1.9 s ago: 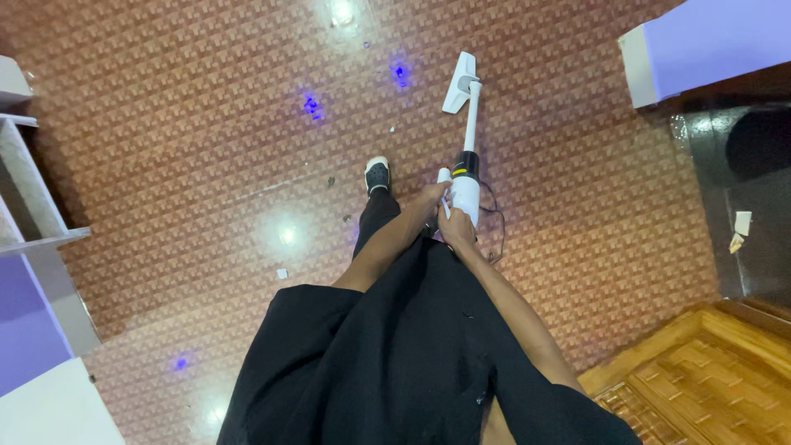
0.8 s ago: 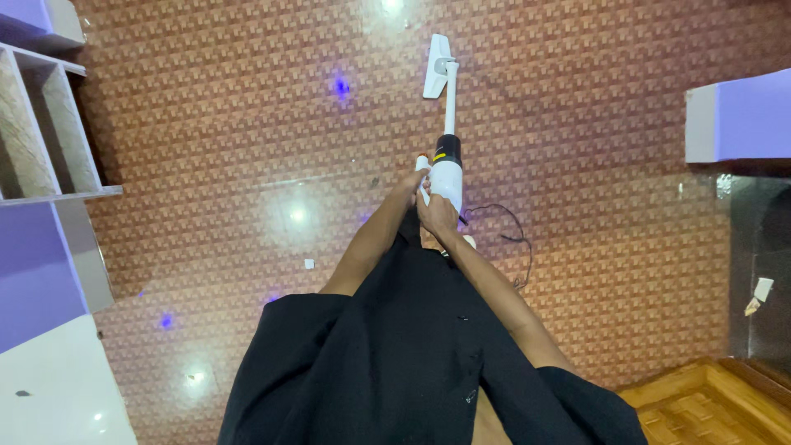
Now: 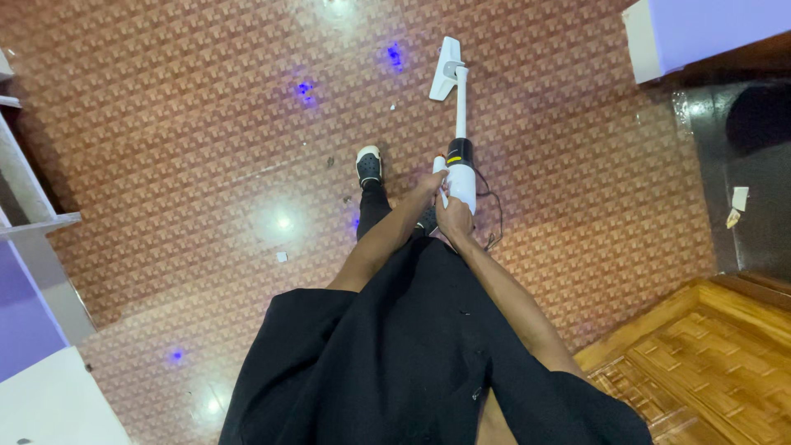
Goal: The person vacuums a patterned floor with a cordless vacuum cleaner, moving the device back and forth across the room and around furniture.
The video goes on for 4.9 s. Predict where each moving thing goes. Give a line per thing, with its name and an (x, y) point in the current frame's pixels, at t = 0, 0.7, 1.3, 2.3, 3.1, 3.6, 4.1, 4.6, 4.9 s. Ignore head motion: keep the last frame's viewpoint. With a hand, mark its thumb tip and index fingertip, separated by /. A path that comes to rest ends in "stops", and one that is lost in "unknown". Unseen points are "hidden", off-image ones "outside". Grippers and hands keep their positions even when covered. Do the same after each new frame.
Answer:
white stick vacuum cleaner: (461, 152) (462, 157) (366, 122) (478, 200) (441, 134) (418, 131) (454, 198) (454, 235) (416, 229)
left hand: (455, 163)/(452, 172) (455, 169)/(452, 181) (357, 142)/(358, 149) (472, 206)/(469, 217) (429, 148)/(426, 158) (412, 149)/(409, 157) (449, 210)/(448, 218) (445, 248)/(442, 256) (407, 243)/(408, 249)
right hand: (436, 195)/(445, 206) (440, 199)/(444, 212) (348, 174)/(361, 184) (447, 233)/(452, 245) (410, 174)/(419, 186) (395, 175)/(407, 189) (434, 240)/(445, 250) (431, 278)/(439, 286) (395, 273)/(408, 278)

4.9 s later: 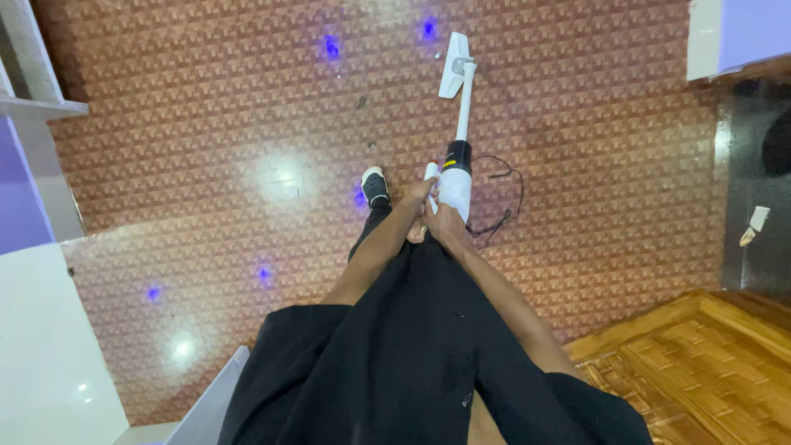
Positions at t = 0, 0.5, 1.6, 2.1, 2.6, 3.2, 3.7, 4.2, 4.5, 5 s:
white stick vacuum cleaner: (459, 156) (408, 128) (510, 119) (517, 103) (489, 28) outside outside outside outside outside
left hand: (447, 168)/(446, 176) (393, 145)/(393, 154) (487, 131)/(498, 137) (500, 108)/(507, 122) (471, 46)/(475, 53) outside (446, 2)/(438, 2) (425, 12)/(423, 10) (429, 12)/(428, 13) outside
right hand: (428, 199)/(438, 210) (375, 175)/(390, 189) (482, 153)/(482, 174) (487, 134)/(482, 156) (454, 74)/(446, 100) outside/(438, 8) outside outside outside outside

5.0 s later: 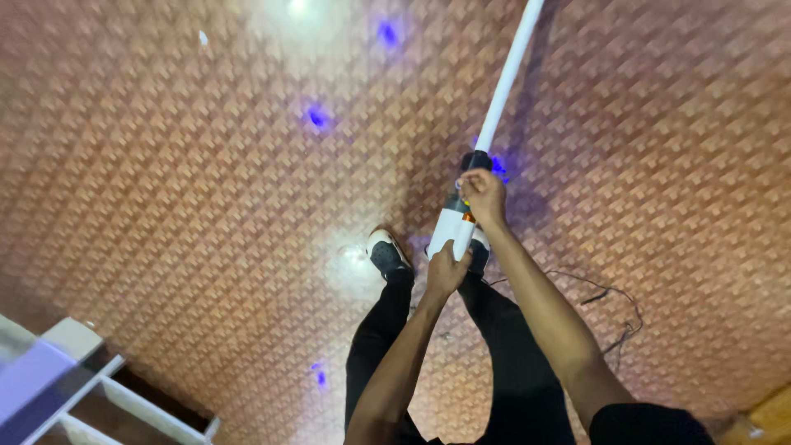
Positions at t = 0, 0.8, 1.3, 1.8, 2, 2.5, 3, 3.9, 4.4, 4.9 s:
white stick vacuum cleaner: (475, 171) (649, 6) outside outside outside outside (601, 21) (586, 305) (576, 351) (559, 384)
small pale ring: (460, 184) (607, 64) outside outside outside outside hidden hidden hidden hidden
left hand: (469, 251)/(456, 244) (631, 45)/(621, 59) outside outside outside outside (647, 68)/(645, 105) (620, 315)/(618, 327) (565, 367)/(573, 368) (576, 408)/(574, 432)
right hand: (460, 182)/(462, 179) (644, 54)/(650, 45) outside unknown

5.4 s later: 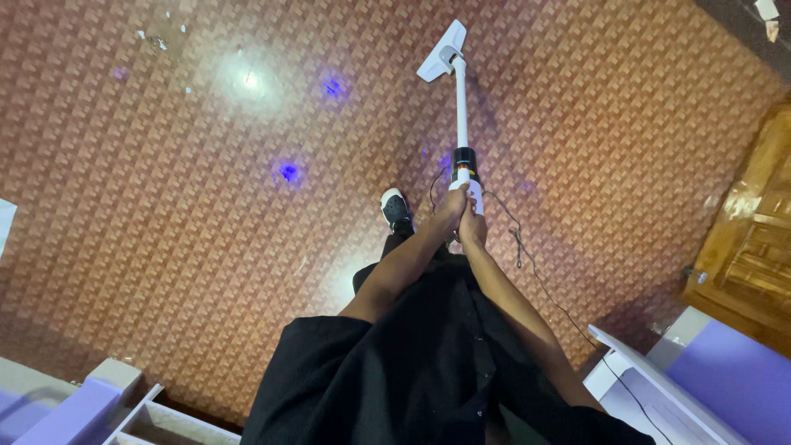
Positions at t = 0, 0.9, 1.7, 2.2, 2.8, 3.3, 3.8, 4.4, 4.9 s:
white stick vacuum cleaner: (463, 161) (487, 159) (555, 231) (451, 236) (435, 248) (531, 266) (517, 291) (447, 347) (465, 342)
left hand: (469, 176)/(475, 190) (493, 169)/(503, 179) (554, 245)/(564, 255) (454, 256)/(469, 261) (435, 259)/(452, 264) (534, 285)/(549, 284) (524, 308)/(530, 306) (461, 357)/(471, 358) (474, 350)/(485, 352)
right hand: (470, 194)/(461, 224) (493, 186)/(495, 213) (551, 260)/(557, 271) (463, 268)/(481, 267) (449, 277)/(471, 268) (533, 280)/(553, 280) (530, 314)/(542, 298) (476, 367)/(493, 348) (489, 363)/(506, 345)

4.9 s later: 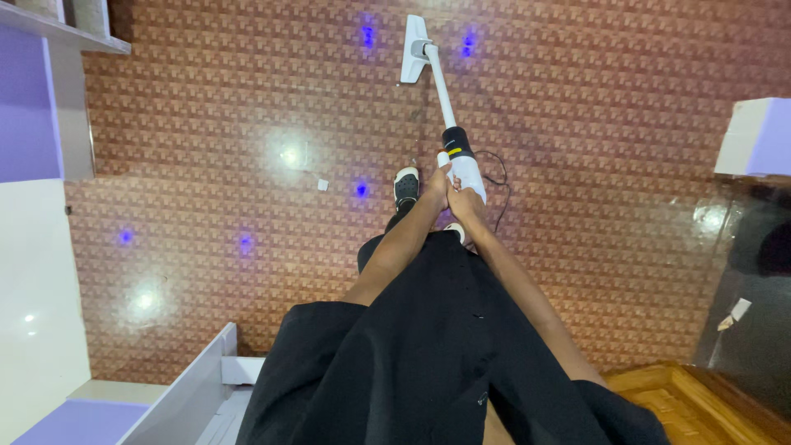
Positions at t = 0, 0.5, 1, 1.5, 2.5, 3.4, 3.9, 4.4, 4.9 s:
white stick vacuum cleaner: (456, 142) (523, 192) (502, 203) (426, 190) (493, 217) (429, 151) (385, 121) (440, 175) (496, 264)
left hand: (452, 155)/(456, 167) (519, 203)/(518, 215) (498, 217)/(499, 230) (420, 211)/(425, 220) (489, 227)/(491, 239) (419, 166)/(420, 178) (377, 136)/(381, 147) (434, 186)/(436, 196) (491, 274)/(493, 282)
right hand: (446, 179)/(461, 197) (504, 223)/(508, 244) (484, 236)/(493, 254) (417, 234)/(434, 244) (479, 248)/(484, 267) (410, 189)/(423, 209) (374, 160)/(394, 178) (427, 208)/(442, 225) (479, 289)/(484, 303)

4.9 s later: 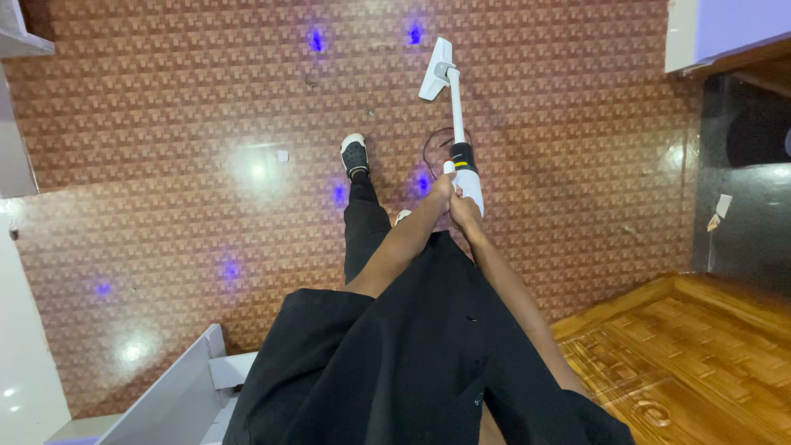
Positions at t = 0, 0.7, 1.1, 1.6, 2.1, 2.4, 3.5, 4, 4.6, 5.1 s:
white stick vacuum cleaner: (462, 156) (388, 128) (353, 107) (401, 147) (428, 220) (404, 222) (323, 186) (408, 227) (382, 209) (314, 170)
left hand: (459, 165)/(464, 174) (384, 139)/(390, 149) (351, 122)/(358, 133) (397, 155)/(403, 166) (422, 229)/(426, 236) (398, 231)/(405, 240) (322, 201)/(329, 212) (400, 238)/(404, 246) (372, 221)/(375, 229) (307, 185)/(311, 197)
right hand: (451, 187)/(461, 208) (383, 167)/(397, 185) (349, 146)/(369, 171) (392, 178)/(410, 199) (416, 247)/(426, 266) (392, 249)/(405, 266) (321, 225)/(345, 236) (393, 258)/(406, 274) (365, 241)/(378, 260) (303, 209)/(324, 227)

